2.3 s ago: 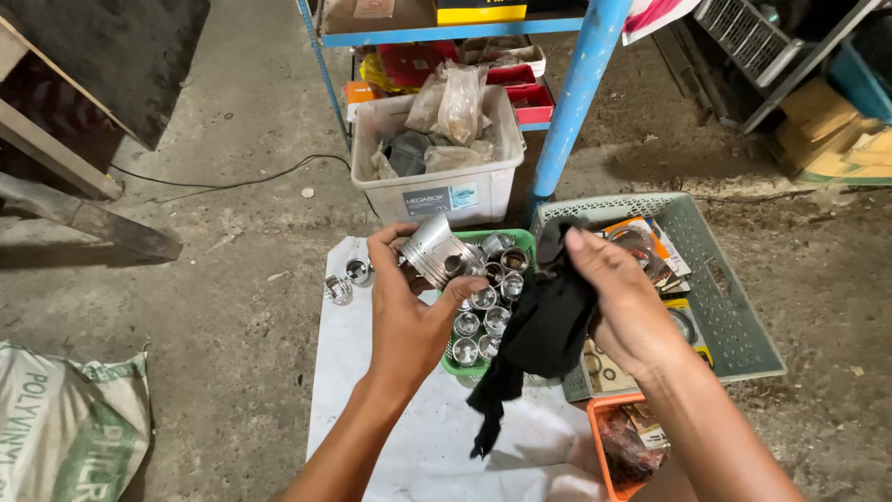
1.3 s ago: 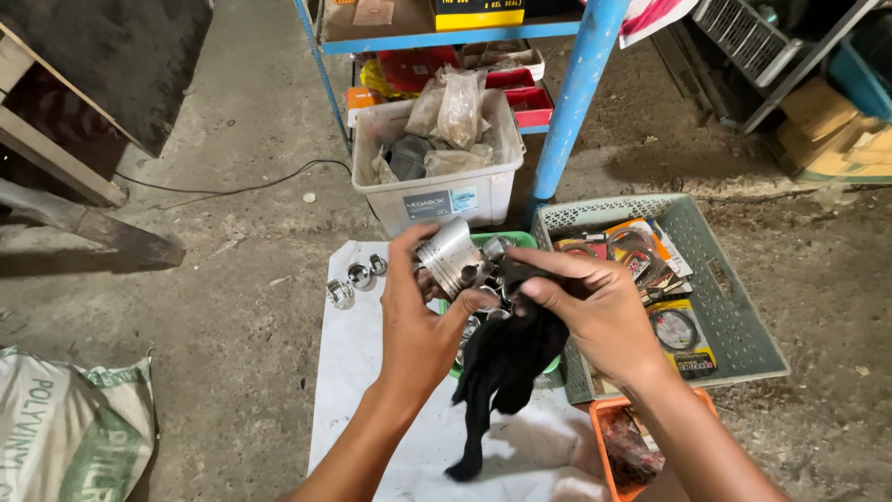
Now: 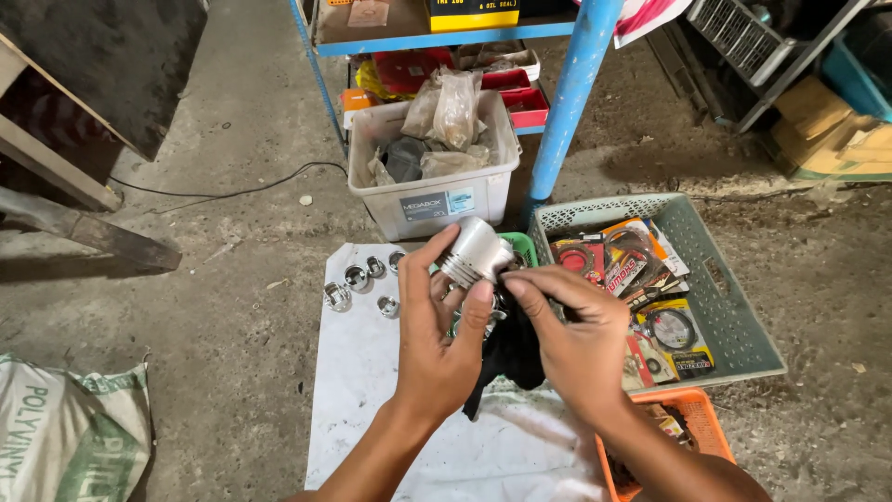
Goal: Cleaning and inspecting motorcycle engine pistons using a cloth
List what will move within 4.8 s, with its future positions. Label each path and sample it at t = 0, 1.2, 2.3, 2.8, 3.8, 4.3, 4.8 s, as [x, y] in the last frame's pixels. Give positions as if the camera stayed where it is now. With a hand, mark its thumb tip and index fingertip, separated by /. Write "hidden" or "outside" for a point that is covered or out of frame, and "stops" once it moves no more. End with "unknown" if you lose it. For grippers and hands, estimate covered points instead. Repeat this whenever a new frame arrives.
silver metal piston: [475, 254] [480, 265] [518, 302] [524, 309] [467, 268] [498, 367] [474, 319]
black cloth: [510, 351] [511, 349] [540, 376] [540, 385] [530, 381] [541, 338] [466, 263]
left hand: [488, 289]/[457, 229] [492, 308]/[465, 257] [498, 345]/[522, 292] [498, 355]/[529, 307] [467, 301]/[458, 248] [529, 345]/[522, 308] [451, 275]/[478, 287]
right hand: [512, 291]/[510, 278] [518, 294]/[537, 283] [552, 316]/[523, 306] [550, 334]/[528, 317] [519, 283]/[492, 257] [542, 244]/[519, 244] [493, 295]/[482, 256]

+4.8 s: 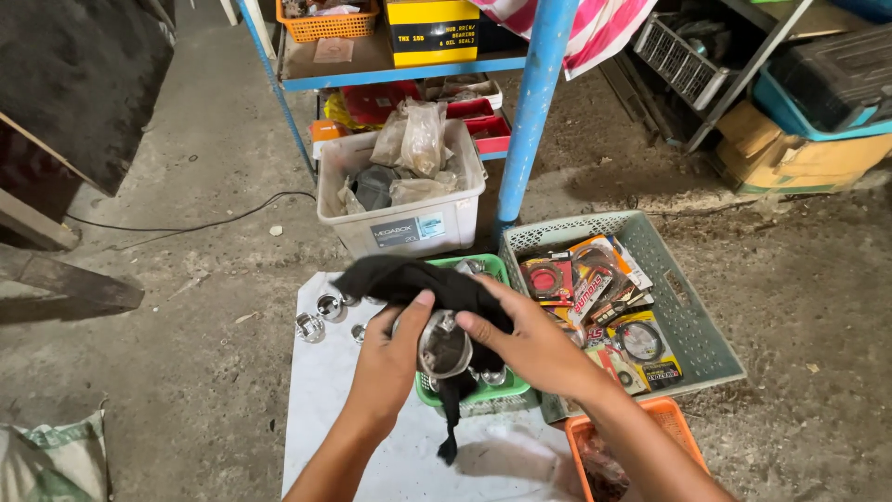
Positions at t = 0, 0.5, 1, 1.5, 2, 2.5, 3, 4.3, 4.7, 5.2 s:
silver metal piston: [445, 344] [428, 298] [438, 294] [457, 304] [432, 290] [437, 335] [437, 353] [465, 307] [456, 325] [470, 316]
black cloth: [435, 290] [497, 287] [495, 320] [483, 368] [469, 360] [461, 355] [470, 366] [478, 384] [489, 348] [492, 377]
left hand: [421, 302]/[448, 313] [416, 293]/[432, 264] [466, 343]/[417, 255] [458, 325]/[446, 272] [456, 328]/[422, 269] [407, 302]/[446, 317] [424, 315]/[455, 358] [430, 304]/[443, 300] [446, 308]/[472, 313] [485, 353]/[457, 290]
right hand: [462, 321]/[451, 283] [511, 269]/[499, 247] [562, 255]/[487, 263] [503, 276]/[475, 283] [488, 299]/[466, 269] [453, 364]/[452, 286] [452, 380]/[430, 310] [497, 285]/[477, 272] [476, 337]/[472, 287] [496, 295]/[471, 275]

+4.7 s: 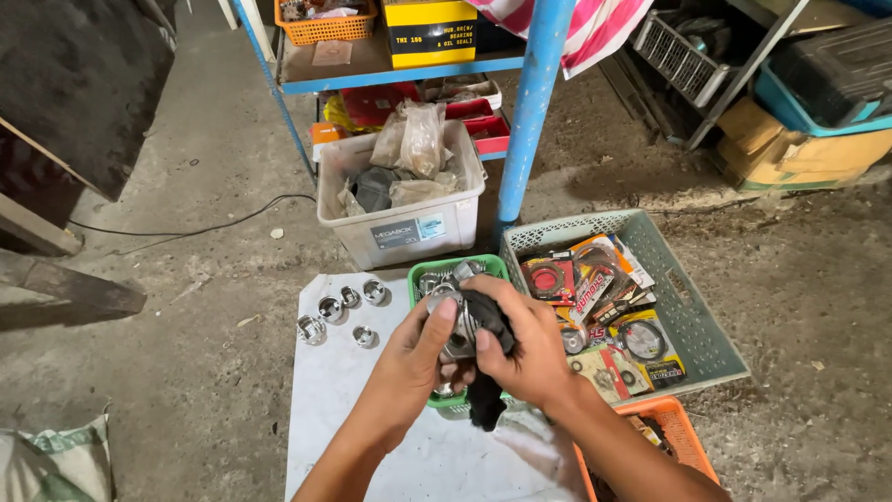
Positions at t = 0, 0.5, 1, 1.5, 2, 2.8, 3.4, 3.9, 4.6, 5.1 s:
silver metal piston: [454, 323] [468, 314] [478, 296] [460, 330] [464, 329] [464, 316] [452, 354] [467, 323] [461, 320] [486, 335]
black cloth: [488, 346] [492, 375] [498, 366] [499, 343] [481, 388] [489, 339] [487, 349] [493, 349] [492, 357] [508, 340]
left hand: [445, 307]/[471, 311] [484, 351]/[456, 289] [460, 331]/[427, 266] [467, 360]/[469, 325] [481, 371]/[446, 309] [455, 326]/[467, 316] [441, 308]/[482, 376] [476, 351]/[465, 298] [471, 344]/[473, 291] [505, 378]/[486, 301]
right hand: [475, 335]/[471, 285] [495, 293]/[469, 274] [522, 276]/[516, 252] [485, 359]/[478, 303] [485, 305]/[461, 292] [497, 289]/[459, 267] [478, 379]/[468, 309] [492, 331]/[479, 287] [490, 330]/[482, 285] [518, 322]/[492, 285]

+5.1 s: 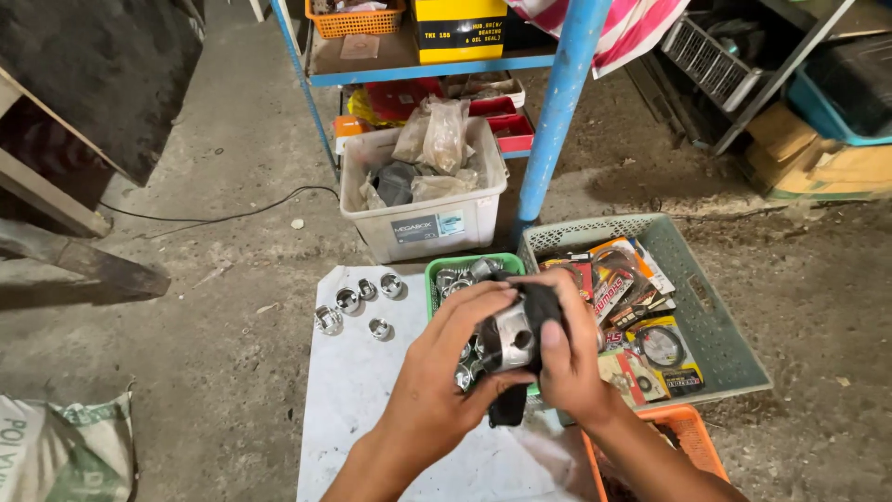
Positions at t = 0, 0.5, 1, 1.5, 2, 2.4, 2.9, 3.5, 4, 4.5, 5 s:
silver metal piston: [510, 335] [505, 312] [490, 316] [472, 304] [429, 290] [442, 291] [502, 326] [455, 301] [448, 296] [502, 334] [455, 304]
black cloth: [531, 342] [521, 389] [510, 383] [503, 365] [480, 379] [482, 378] [527, 362] [486, 376] [488, 345] [531, 389] [488, 330]
left hand: [528, 380]/[512, 300] [508, 360]/[538, 331] [519, 352]/[479, 278] [497, 341]/[464, 279] [459, 304]/[414, 253] [471, 308]/[426, 254] [519, 352]/[496, 289] [477, 318]/[446, 267] [468, 315]/[442, 265] [510, 351]/[506, 293] [475, 314]/[444, 269]
right hand: [543, 324]/[516, 284] [536, 288]/[503, 284] [521, 289]/[492, 281] [515, 288]/[502, 288] [477, 327]/[468, 304] [489, 312]/[479, 307] [528, 280]/[508, 278] [495, 313]/[483, 266] [489, 320]/[490, 280] [532, 272]/[491, 270] [495, 351]/[494, 274]

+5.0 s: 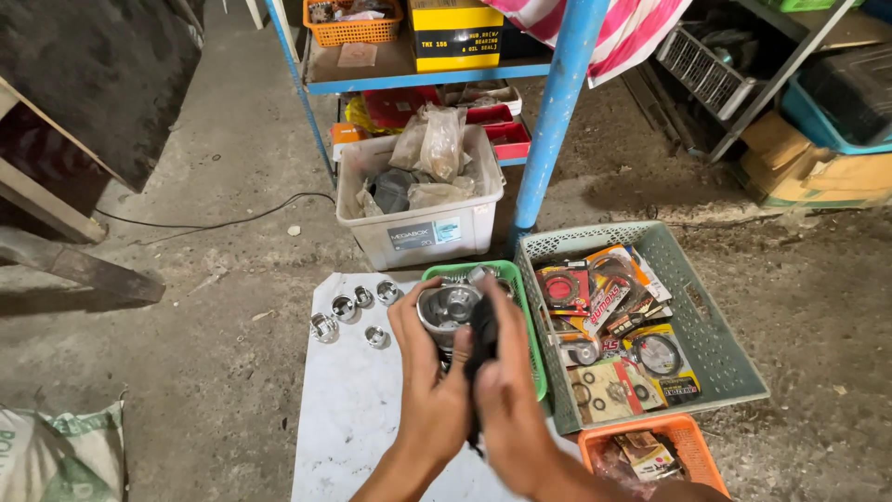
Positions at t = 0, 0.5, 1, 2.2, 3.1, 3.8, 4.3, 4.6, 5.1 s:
silver metal piston: [449, 315] [491, 334] [505, 324] [508, 329] [482, 314] [465, 303] [508, 296] [542, 274] [514, 285]
black cloth: [482, 342] [501, 397] [519, 392] [526, 376] [499, 353] [488, 354] [515, 353] [543, 334] [461, 317]
left hand: [469, 326]/[438, 280] [487, 355]/[484, 281] [498, 336]/[485, 292] [506, 371]/[504, 304] [482, 347]/[480, 293] [455, 326]/[468, 283] [476, 328]/[485, 286] [555, 405]/[504, 390] [459, 313]/[466, 284]
right hand: [488, 364]/[489, 285] [535, 288]/[480, 289] [562, 291]/[499, 280] [564, 295]/[525, 291] [537, 316]/[513, 285] [484, 343]/[498, 272] [489, 333]/[507, 272] [546, 285]/[554, 268] [499, 313]/[518, 268]

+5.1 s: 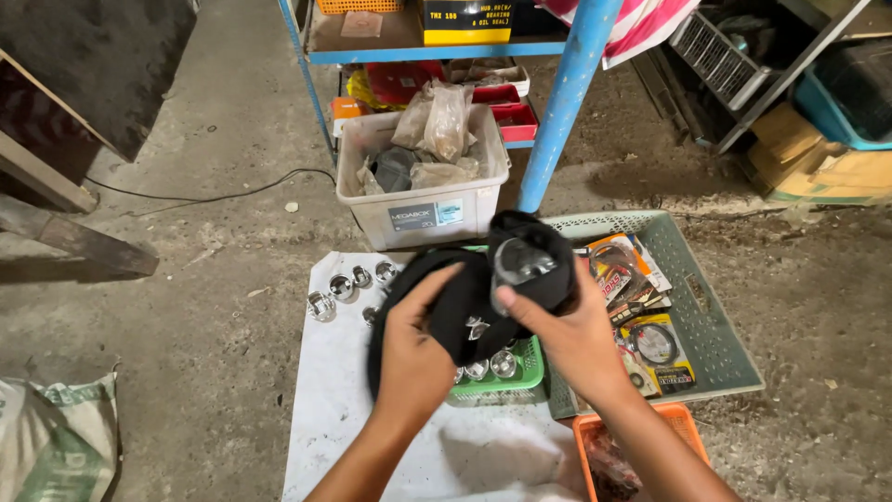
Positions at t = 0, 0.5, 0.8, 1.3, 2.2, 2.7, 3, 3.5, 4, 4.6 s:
silver metal piston: [521, 269] [497, 282] [481, 289] [463, 287] [458, 277] [445, 275] [458, 275] [446, 274] [474, 284] [472, 285]
black cloth: [467, 300] [437, 299] [432, 325] [539, 293] [538, 288] [486, 335] [495, 336] [497, 347] [503, 353] [505, 380]
left hand: [465, 296]/[473, 266] [518, 337]/[486, 247] [513, 336]/[484, 249] [419, 285]/[481, 264] [498, 313]/[453, 240] [460, 316]/[443, 236] [482, 309]/[442, 229] [466, 314]/[432, 234] [464, 318]/[464, 245] [461, 313]/[467, 244]
right hand: [505, 298]/[525, 253] [529, 295]/[528, 246] [521, 296]/[517, 304] [566, 261]/[548, 247] [546, 275]/[540, 271] [492, 303]/[490, 264] [487, 304]/[476, 266] [493, 306]/[476, 272] [497, 313]/[480, 294] [511, 317]/[493, 304]

